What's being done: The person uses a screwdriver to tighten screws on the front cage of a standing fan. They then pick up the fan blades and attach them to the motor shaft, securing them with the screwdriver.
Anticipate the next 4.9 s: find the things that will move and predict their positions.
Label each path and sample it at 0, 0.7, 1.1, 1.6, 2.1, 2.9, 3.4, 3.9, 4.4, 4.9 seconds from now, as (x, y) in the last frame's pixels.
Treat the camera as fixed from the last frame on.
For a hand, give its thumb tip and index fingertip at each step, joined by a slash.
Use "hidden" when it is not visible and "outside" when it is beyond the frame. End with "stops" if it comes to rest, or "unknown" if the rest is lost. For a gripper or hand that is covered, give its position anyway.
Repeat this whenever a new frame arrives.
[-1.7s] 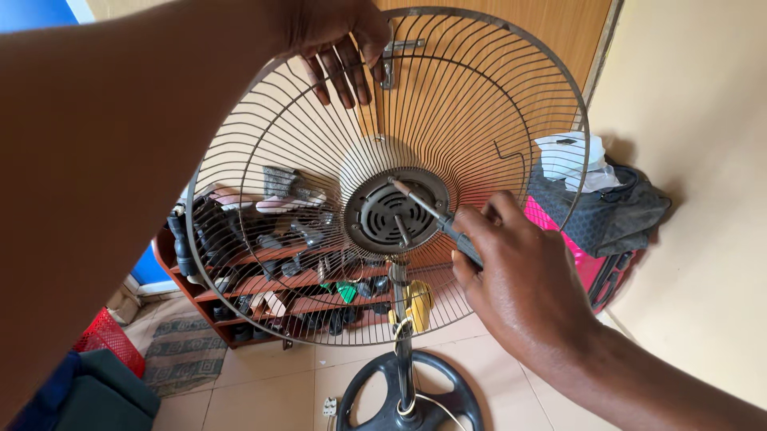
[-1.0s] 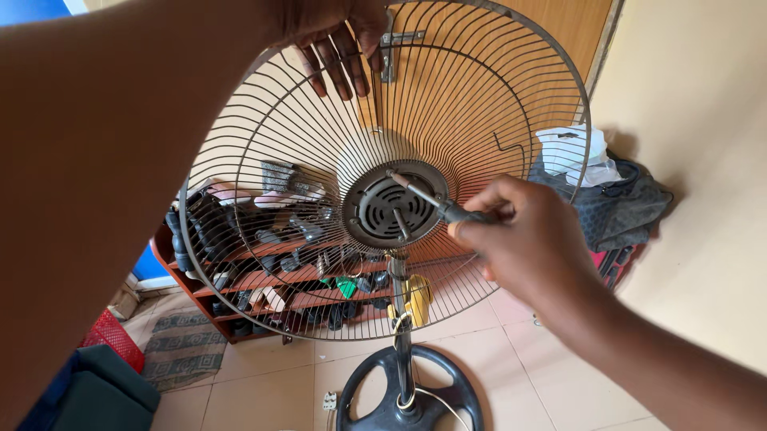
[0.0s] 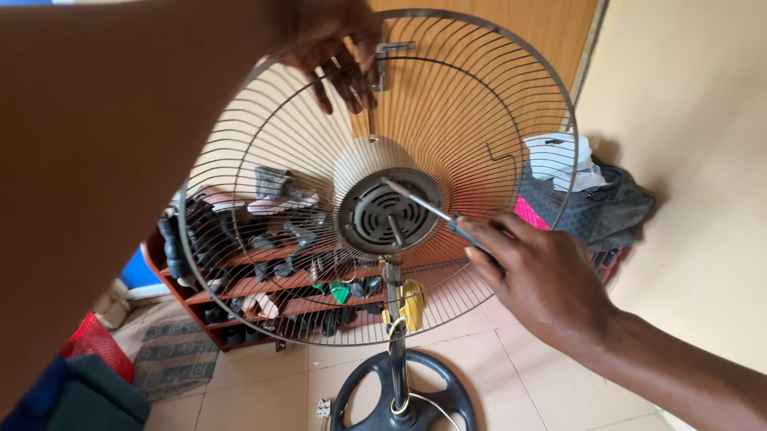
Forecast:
screwdriver with black and red handle: (451, 223) (450, 214) (456, 214) (456, 227) (499, 270) (491, 263) stops
right hand: (469, 256)/(461, 218) (477, 204)/(473, 217) (469, 240)/(480, 210) (478, 218)/(476, 235) (512, 277)/(509, 294) (492, 284)/(490, 291) (493, 287)/(490, 294) (495, 287)/(492, 293) (497, 286)/(497, 276) (494, 283)/(497, 269)

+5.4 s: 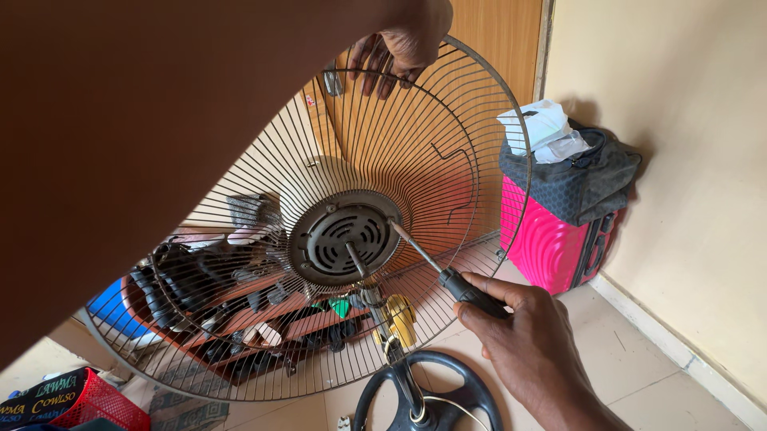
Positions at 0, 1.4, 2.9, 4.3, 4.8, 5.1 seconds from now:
left hand: (412, 77)/(412, 82) (361, 199)/(359, 219) (357, 247)/(357, 256) (386, 207)/(405, 185) (366, 210)/(396, 186) (435, 139)/(447, 134)
right hand: (454, 305)/(459, 284) (450, 310)/(458, 280) (451, 308)/(459, 283) (454, 306)/(463, 265) (462, 309)/(468, 266) (464, 311)/(472, 269)

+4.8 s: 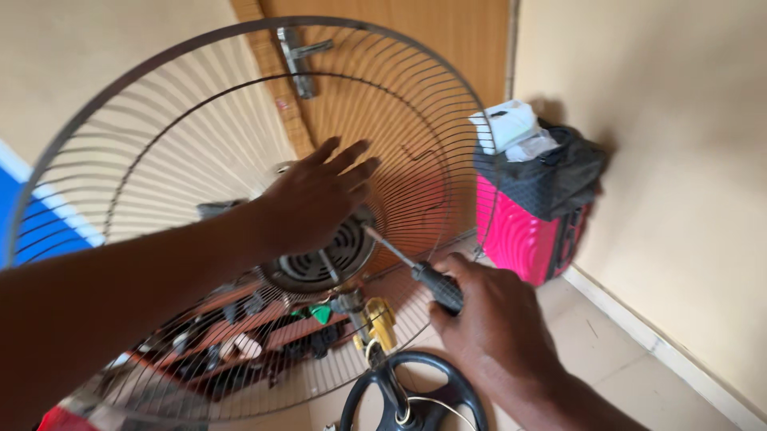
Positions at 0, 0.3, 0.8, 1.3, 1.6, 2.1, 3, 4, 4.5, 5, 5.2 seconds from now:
screwdriver with black and red handle: (422, 272) (425, 276) (417, 285) (425, 281) (419, 243) (417, 262) (422, 252) (419, 275) (427, 270) stops
left hand: (334, 214)/(363, 190) (395, 142)/(407, 136) (381, 81)/(420, 44) (414, 75)/(410, 69) (426, 79)/(417, 75) (425, 78)/(414, 71) (412, 77)/(407, 75) (413, 75)/(406, 79) (410, 77)/(404, 79) (412, 84)/(404, 84) (418, 84)/(412, 85)
right hand: (430, 305)/(434, 263) (432, 306)/(439, 266) (435, 315)/(444, 273) (440, 316)/(451, 279) (434, 271)/(447, 251) (479, 297)/(430, 255) (447, 281)/(447, 249) (433, 307)/(450, 282) (441, 303)/(452, 287) (450, 304)/(468, 270) (437, 285)/(458, 284)

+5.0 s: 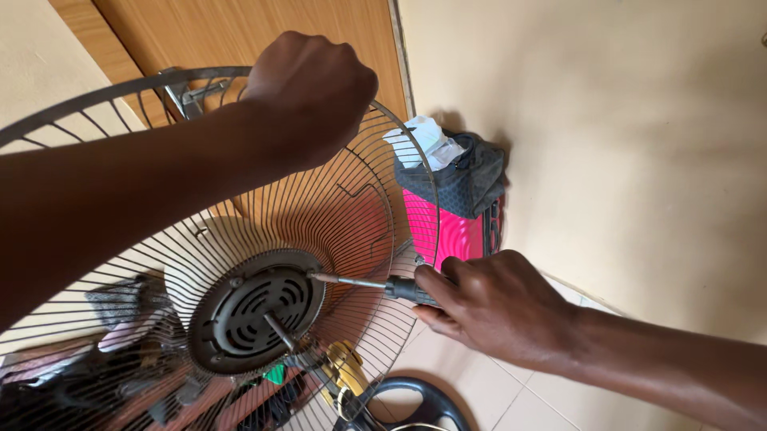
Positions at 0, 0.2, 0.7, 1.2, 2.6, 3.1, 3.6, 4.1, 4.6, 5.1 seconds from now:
screwdriver with black and red handle: (394, 286) (393, 291) (402, 300) (395, 316) (395, 323) (394, 330) (394, 308) (395, 322) (323, 415) (296, 403)
left hand: (329, 112)/(321, 114) (334, 112)/(329, 113) (329, 103)/(327, 105) (333, 101)/(329, 105) (349, 106)/(336, 107) (346, 103)/(331, 104) (326, 103)/(323, 108) (331, 127)/(343, 88) (209, 385)/(227, 383) (208, 365)/(225, 362)
right hand: (424, 319)/(431, 279) (406, 304)/(426, 296) (433, 336)/(443, 309) (418, 329)/(440, 354) (410, 349)/(426, 333) (397, 330)/(407, 332) (424, 341)/(434, 321) (402, 319)/(420, 351) outside outside

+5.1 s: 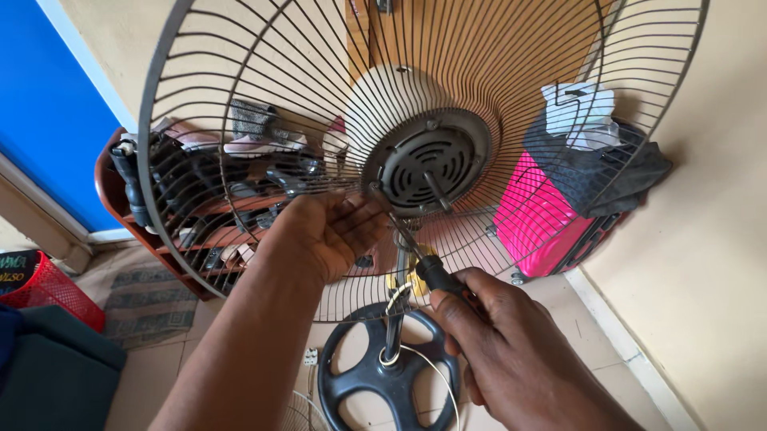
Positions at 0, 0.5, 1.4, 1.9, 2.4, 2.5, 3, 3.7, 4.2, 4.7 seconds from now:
screwdriver with black and red handle: (430, 269) (442, 268) (459, 267) (447, 255) (442, 256) (440, 255) (439, 262) (441, 261) (447, 257) (432, 258)
left hand: (338, 197)/(356, 202) (379, 226)/(400, 240) (350, 302)/(340, 314) (332, 302)/(316, 335) (312, 281)/(308, 293) (311, 280)/(305, 291) (310, 284)/(305, 302) (307, 302)/(308, 301) (315, 300)/(313, 308) (318, 303)/(317, 308)
right hand: (446, 309)/(458, 329) (451, 296)/(467, 315) (471, 289)/(482, 308) (457, 281)/(468, 302) (450, 274)/(462, 305) (449, 273)/(459, 303) (458, 279)/(458, 308) (475, 279)/(457, 287) (457, 290)/(460, 294) (462, 247)/(448, 284)

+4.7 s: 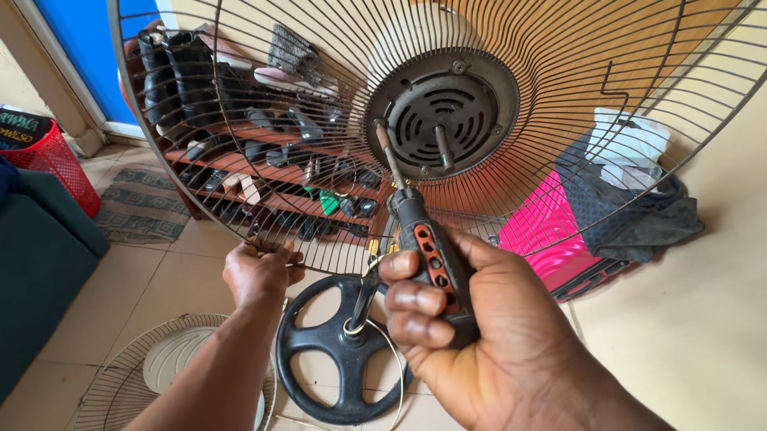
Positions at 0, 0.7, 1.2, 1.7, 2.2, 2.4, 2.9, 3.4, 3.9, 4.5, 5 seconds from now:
screwdriver with black and red handle: (410, 213) (425, 227) (410, 222) (425, 207) (427, 218) (427, 222) (407, 222) (383, 260) (406, 213) (416, 205) (423, 216)
left hand: (288, 243)/(286, 248) (288, 247)/(285, 255) (288, 246)/(283, 254) (285, 242)/(280, 250) (305, 227)/(308, 239) (363, 164)/(399, 190) (392, 150)/(401, 152) (379, 156)/(377, 174) (397, 145)/(396, 155) outside outside
right hand: (446, 213)/(416, 247) (421, 255)/(431, 259) (433, 221)/(419, 239) (424, 183)/(412, 205) (435, 228)/(433, 248) (421, 244)/(432, 238) (435, 223)/(401, 260) (400, 245)/(386, 260) (422, 283)/(451, 235) (416, 246)/(437, 216) (417, 253)/(440, 229)

